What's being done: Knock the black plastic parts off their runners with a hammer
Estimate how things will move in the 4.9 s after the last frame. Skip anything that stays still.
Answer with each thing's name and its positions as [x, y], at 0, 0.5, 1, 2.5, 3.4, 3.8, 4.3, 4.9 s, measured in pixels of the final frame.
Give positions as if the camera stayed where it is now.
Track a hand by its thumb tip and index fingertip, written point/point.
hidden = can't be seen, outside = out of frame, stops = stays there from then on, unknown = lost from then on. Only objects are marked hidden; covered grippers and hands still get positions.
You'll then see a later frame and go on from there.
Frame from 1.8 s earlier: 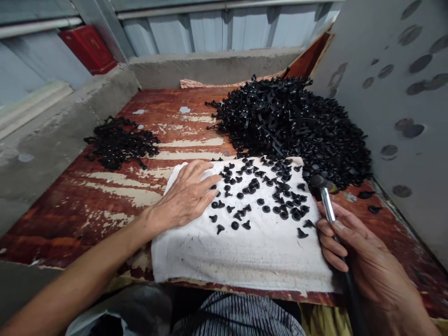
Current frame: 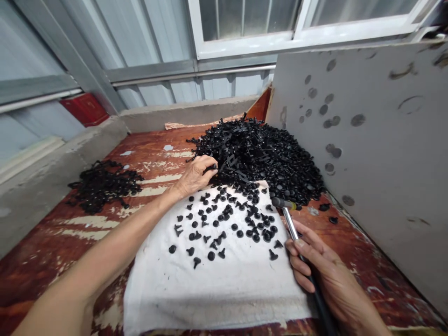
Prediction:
soft-faced hammer with yellow and black head: [298, 246] [304, 260] [216, 285] [215, 296] [214, 295] [211, 294] [189, 266] [193, 265]
black plastic lattice runner: [216, 169] [181, 205] [183, 312] [151, 280] [152, 281] [155, 283] [156, 280] [153, 279]
left hand: [215, 169]/[217, 170] [188, 194]/[181, 182] [190, 317]/[188, 297] [164, 251]/[159, 265] stops
right hand: [291, 236]/[288, 222] [292, 257]/[292, 242] [195, 289]/[206, 288] [200, 289]/[206, 288] [199, 288]/[206, 289] [205, 290]/[200, 268] [209, 281]/[169, 252] [211, 276]/[169, 250]

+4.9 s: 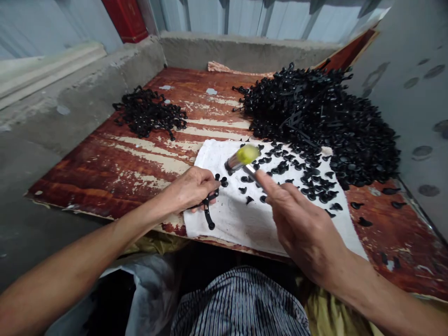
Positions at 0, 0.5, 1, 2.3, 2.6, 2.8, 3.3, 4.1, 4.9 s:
soft-faced hammer with yellow and black head: [270, 191] [268, 191] [273, 191] [294, 202] [276, 215] [278, 212] [288, 209] [284, 207] [275, 206]
black plastic lattice runner: [208, 200] [208, 200] [205, 194] [252, 194] [242, 205] [241, 207] [253, 196] [254, 198] [242, 204]
left hand: [217, 183]/[216, 191] [216, 185]/[215, 193] [212, 183]/[206, 193] [240, 189]/[237, 177] [242, 188]/[218, 192] [235, 189]/[226, 185] [244, 216]/[238, 212] [245, 216]/[236, 208] [258, 204]/[241, 197]
right hand: [277, 208]/[253, 170] [277, 206]/[249, 172] [285, 205]/[262, 177] [276, 192]/[280, 197] [260, 215]/[268, 221] [261, 211]/[270, 217] [268, 208]/[272, 210] [267, 210]/[270, 213] [258, 208]/[260, 209]

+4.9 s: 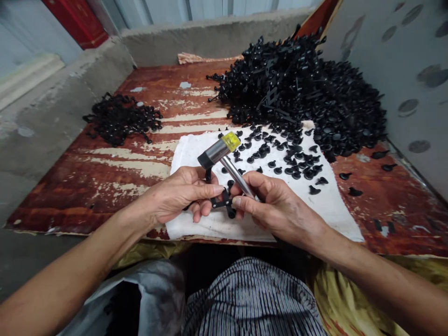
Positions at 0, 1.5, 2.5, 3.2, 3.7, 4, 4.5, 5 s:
soft-faced hammer with yellow and black head: [251, 194] [262, 191] [284, 212] [283, 213] [278, 209] [275, 196] [268, 197] [271, 192]
black plastic lattice runner: [217, 198] [208, 194] [212, 185] [212, 184] [213, 183] [211, 184] stops
left hand: [232, 194]/[216, 191] [231, 195]/[216, 190] [228, 183]/[215, 182] [228, 184]/[215, 182] [226, 184]/[214, 181] [228, 183]/[213, 180] [220, 183]/[213, 179] [219, 184]/[210, 181]
right hand: [233, 199]/[235, 199] [244, 191]/[244, 194] [266, 205]/[266, 206] [265, 204]/[265, 207] [274, 207]/[259, 188] [280, 212]/[252, 171] [283, 207]/[253, 177] [282, 207]/[251, 171]

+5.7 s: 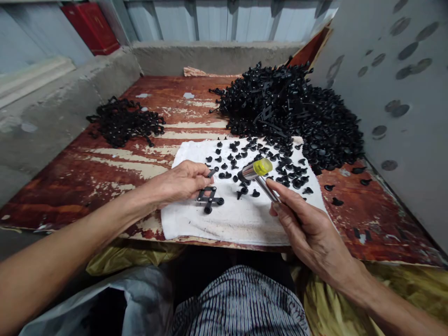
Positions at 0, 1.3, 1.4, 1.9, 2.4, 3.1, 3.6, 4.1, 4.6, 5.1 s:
soft-faced hammer with yellow and black head: [279, 203] [276, 201] [275, 202] [262, 180] [266, 175] [248, 187] [249, 194] [282, 198] stops
black plastic lattice runner: [208, 194] [211, 191] [210, 190] [208, 191] [209, 192] [213, 203] [212, 187] [218, 176] stops
left hand: [212, 181]/[210, 188] [219, 182]/[218, 187] [219, 180]/[218, 186] [217, 182]/[211, 185] [217, 184]/[209, 187] [222, 194]/[216, 199] [222, 174]/[219, 186] [218, 170]/[210, 179] stops
right hand: [278, 207]/[263, 180] [277, 208]/[263, 183] [275, 206]/[260, 181] [264, 184]/[244, 155] [264, 182]/[240, 158] [230, 186]/[236, 187] [234, 191]/[237, 195] [270, 186]/[272, 197] stops

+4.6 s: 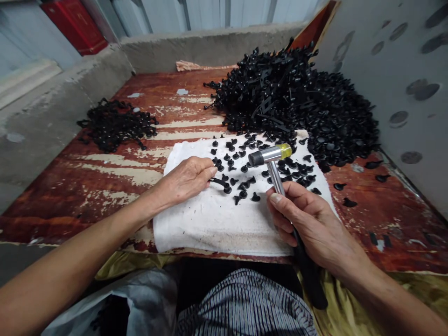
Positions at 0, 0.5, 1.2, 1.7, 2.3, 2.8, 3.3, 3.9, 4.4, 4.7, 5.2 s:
soft-faced hammer with yellow and black head: [284, 205] [285, 205] [260, 171] [265, 172] [300, 202] [300, 192] [307, 190] [314, 194] [276, 218] [262, 223] [237, 224]
black plastic lattice runner: [214, 179] [215, 180] [213, 181] [214, 182] [143, 137] hidden hidden hidden hidden hidden hidden
black plastic lattice runner: hidden hidden hidden hidden hidden hidden [230, 110] [247, 154] [236, 208] [227, 224] [215, 230]
left hand: [214, 171]/[206, 184] [215, 171]/[205, 184] [215, 171]/[203, 182] [215, 173]/[205, 181] [155, 126]/[151, 129] unknown
right hand: [269, 192]/[272, 204] [271, 193]/[272, 204] [259, 175]/[235, 148] [257, 177]/[233, 154] [297, 183]/[285, 168] [301, 179]/[286, 169] [310, 176]/[290, 169] [293, 180]/[289, 185] [254, 207]/[256, 206] [241, 216]/[244, 221] [222, 222]/[232, 234]

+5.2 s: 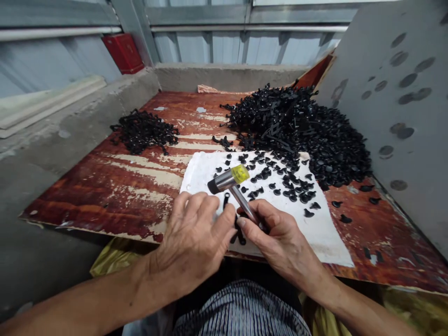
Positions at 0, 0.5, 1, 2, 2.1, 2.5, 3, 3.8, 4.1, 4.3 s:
soft-faced hammer with yellow and black head: [252, 219] [249, 215] [269, 199] [289, 216] [289, 216] [272, 216] [265, 218] [283, 216] stops
black plastic lattice runner: [232, 224] [233, 227] [210, 207] [224, 200] [225, 200] [260, 217] [247, 231] [226, 198] stops
left hand: [226, 224]/[228, 212] [225, 229]/[226, 235] [210, 197]/[200, 210] [228, 191]/[217, 200] [227, 192]/[218, 203] [246, 225]/[243, 219] [231, 221]/[236, 225] [225, 192]/[221, 201] stops
right hand: [240, 217]/[247, 227] [234, 213]/[239, 224] [270, 202]/[255, 193] [285, 209]/[273, 203] [283, 209]/[273, 206] [262, 198]/[264, 209] [250, 216]/[254, 216] [271, 204]/[272, 210] stops

